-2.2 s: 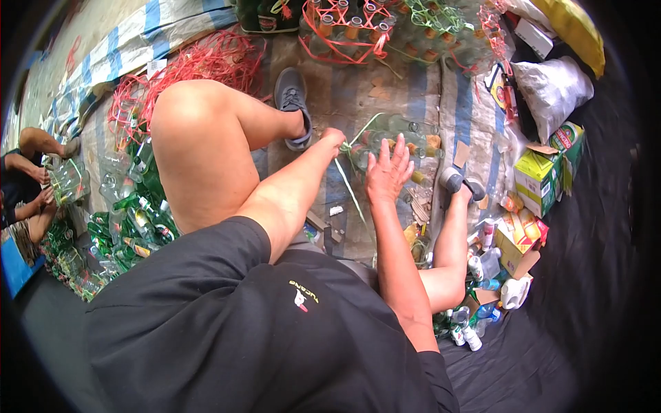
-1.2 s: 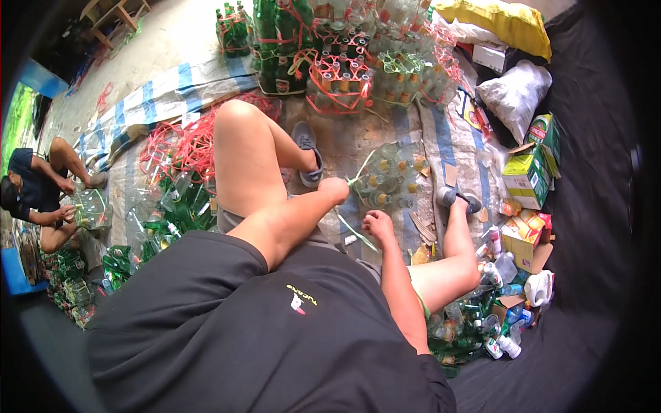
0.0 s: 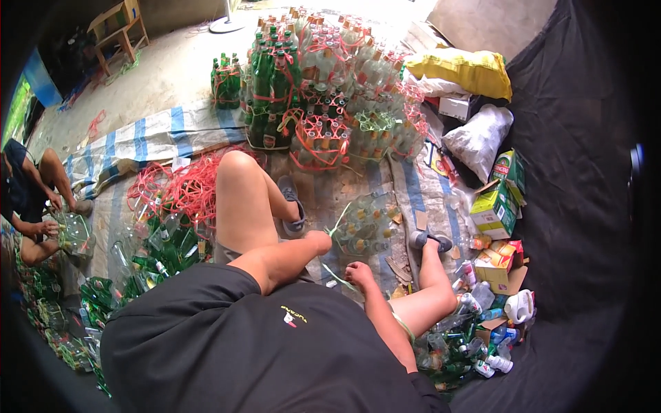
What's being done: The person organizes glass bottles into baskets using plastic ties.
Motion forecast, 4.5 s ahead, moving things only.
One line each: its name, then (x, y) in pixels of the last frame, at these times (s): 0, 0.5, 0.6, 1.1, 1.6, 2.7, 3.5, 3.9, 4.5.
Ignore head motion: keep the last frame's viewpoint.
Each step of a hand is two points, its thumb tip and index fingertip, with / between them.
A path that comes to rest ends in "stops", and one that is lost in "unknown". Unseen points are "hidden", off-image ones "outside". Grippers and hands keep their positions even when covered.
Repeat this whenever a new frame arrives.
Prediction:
left hand: (321, 248)/(321, 247) (321, 251)/(322, 249) (322, 251)/(324, 249) (321, 253)/(322, 253) (323, 254)/(324, 254) (314, 252)/(315, 251) (327, 237)/(324, 240) stops
right hand: (346, 270)/(345, 268) (332, 261)/(331, 259) (338, 268)/(338, 265) (330, 258)/(329, 257) (335, 263)/(332, 263) (333, 245)/(330, 247) (315, 239)/(312, 239) (308, 246)/(308, 248) (311, 246)/(311, 245)

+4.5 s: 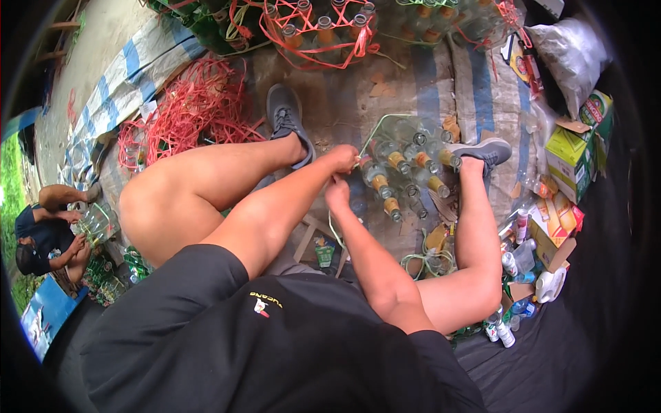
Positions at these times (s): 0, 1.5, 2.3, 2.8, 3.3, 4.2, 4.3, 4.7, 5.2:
light green plastic tie: (358, 159) (358, 162) (361, 157) (352, 160) (351, 156) (350, 167) (349, 168) (355, 173) (355, 174)
left hand: (357, 161)/(356, 165) (363, 159)/(358, 167) (359, 156)/(354, 163) (352, 159)/(353, 165) (346, 166)/(348, 169) (340, 184)/(339, 193) (339, 186)/(338, 195) (352, 193)/(355, 191) (357, 173)/(358, 179)
right hand: (329, 174)/(330, 169) (350, 173)/(349, 177) (326, 171)/(332, 169) (342, 174)/(337, 181) (351, 159)/(347, 156) (347, 171)/(345, 170) (348, 172)/(345, 172) (356, 181)/(352, 180) (349, 188)/(347, 192)

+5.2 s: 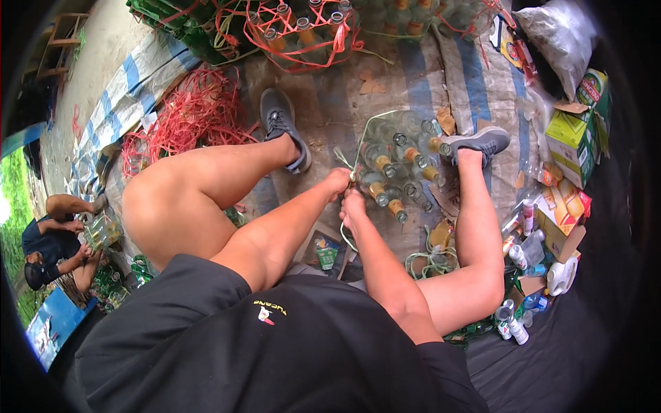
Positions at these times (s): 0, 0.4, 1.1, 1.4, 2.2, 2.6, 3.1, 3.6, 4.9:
light green plastic tie: (352, 174) (352, 173) (353, 168) (362, 187) (380, 193) (386, 191) (406, 196) (407, 207) (387, 201)
left hand: (355, 174)/(356, 180) (356, 170)/(354, 180) (349, 166)/(346, 167) (362, 180)/(372, 172) (377, 188)/(390, 178) (379, 190)/(392, 178) (384, 192)/(394, 183) (396, 219)/(406, 209) (388, 205)/(401, 208)
right hand: (347, 189)/(345, 193) (344, 193)/(346, 194) (348, 191)/(349, 194) (361, 189)/(358, 192) (387, 193)/(381, 195) (399, 192)/(392, 194) (422, 193)/(423, 193) (409, 200)/(405, 202) (377, 217)/(378, 214)

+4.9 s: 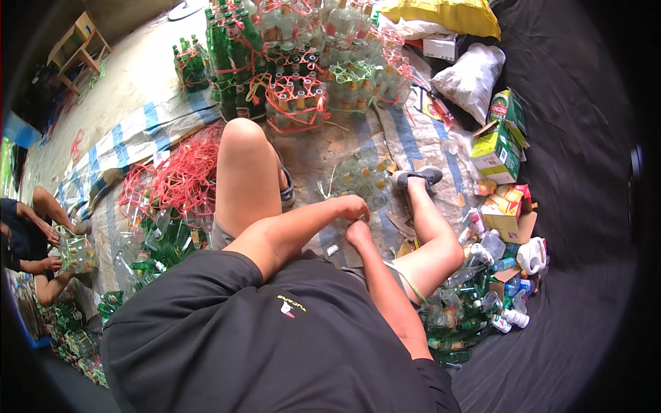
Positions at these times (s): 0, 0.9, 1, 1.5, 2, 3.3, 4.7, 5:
light green plastic tie: (356, 215) (363, 194) (357, 184) (345, 163) (348, 162) (381, 204) (374, 219) (370, 219)
left hand: (358, 217)/(368, 219) (351, 205)/(351, 207) (346, 196)/(346, 198) (338, 174)/(339, 179) (348, 171)/(346, 176) (364, 213)/(375, 188) (364, 214)/(376, 187) (358, 214)/(375, 188)
right hand: (351, 226)/(351, 228) (379, 179)/(383, 179) (372, 171)/(377, 172) (365, 142)/(364, 141) (376, 149)/(379, 152) (381, 207)/(380, 209) (364, 229)/(362, 234) (358, 227)/(353, 228)

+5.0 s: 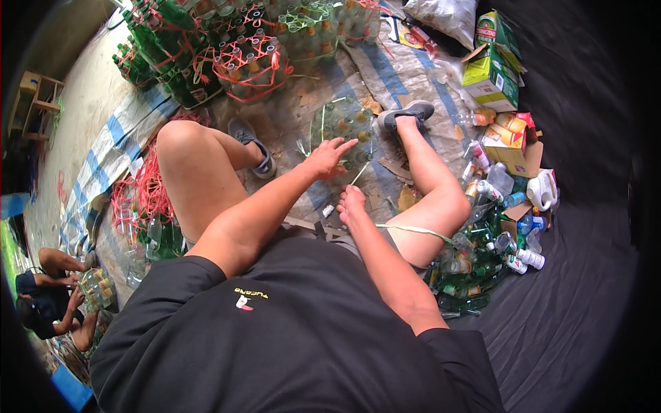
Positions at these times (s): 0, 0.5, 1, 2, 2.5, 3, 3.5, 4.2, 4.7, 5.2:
light green plastic tie: (359, 173) (355, 176) (359, 170) (347, 138) (329, 141) (343, 147) (344, 156) (353, 159) (355, 162) (356, 164)
left hand: (344, 172)/(356, 141) (350, 172)/(358, 140) (351, 172)/(358, 143) (348, 148)/(356, 142) (345, 137)/(351, 133) (345, 158)/(349, 142) (348, 168)/(341, 150) (358, 171)/(347, 159) (354, 169)/(347, 159) (352, 167)/(349, 167)
right hand: (348, 184)/(342, 187) (335, 189)/(336, 193) (324, 185)/(323, 182) (342, 180)/(340, 177) (335, 164)/(337, 165) (343, 154)/(342, 156) (343, 154)/(341, 156) (357, 151)/(355, 154) (360, 157)/(364, 160) (355, 163)/(359, 168)

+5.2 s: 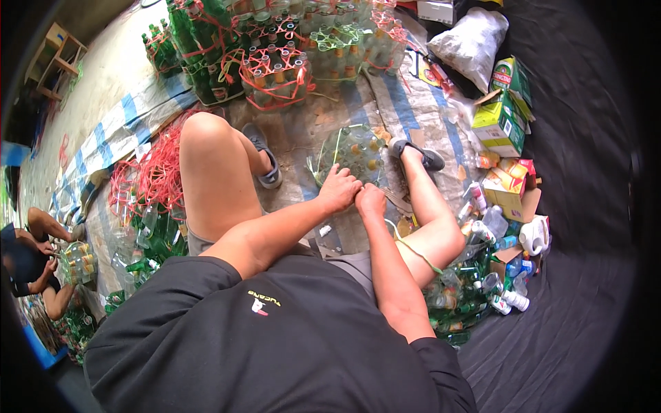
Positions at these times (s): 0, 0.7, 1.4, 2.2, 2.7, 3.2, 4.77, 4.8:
light green plastic tie: (360, 189) (345, 190) (340, 182) (345, 197) (349, 193) (347, 190) (340, 187) (340, 187)
left hand: (357, 191)/(354, 190) (333, 192)/(334, 187) (334, 199)/(332, 194) (337, 188)/(336, 186) (332, 183)/(334, 180) (331, 170)/(330, 168) (348, 164)/(346, 162) (348, 164)/(347, 162)
right hand: (360, 188)/(363, 193) (337, 190)/(338, 195) (333, 193)/(334, 199) (342, 211)/(342, 210) (354, 208)/(354, 206) (348, 199)/(349, 200) (340, 194)/(339, 195) (340, 195)/(339, 196)

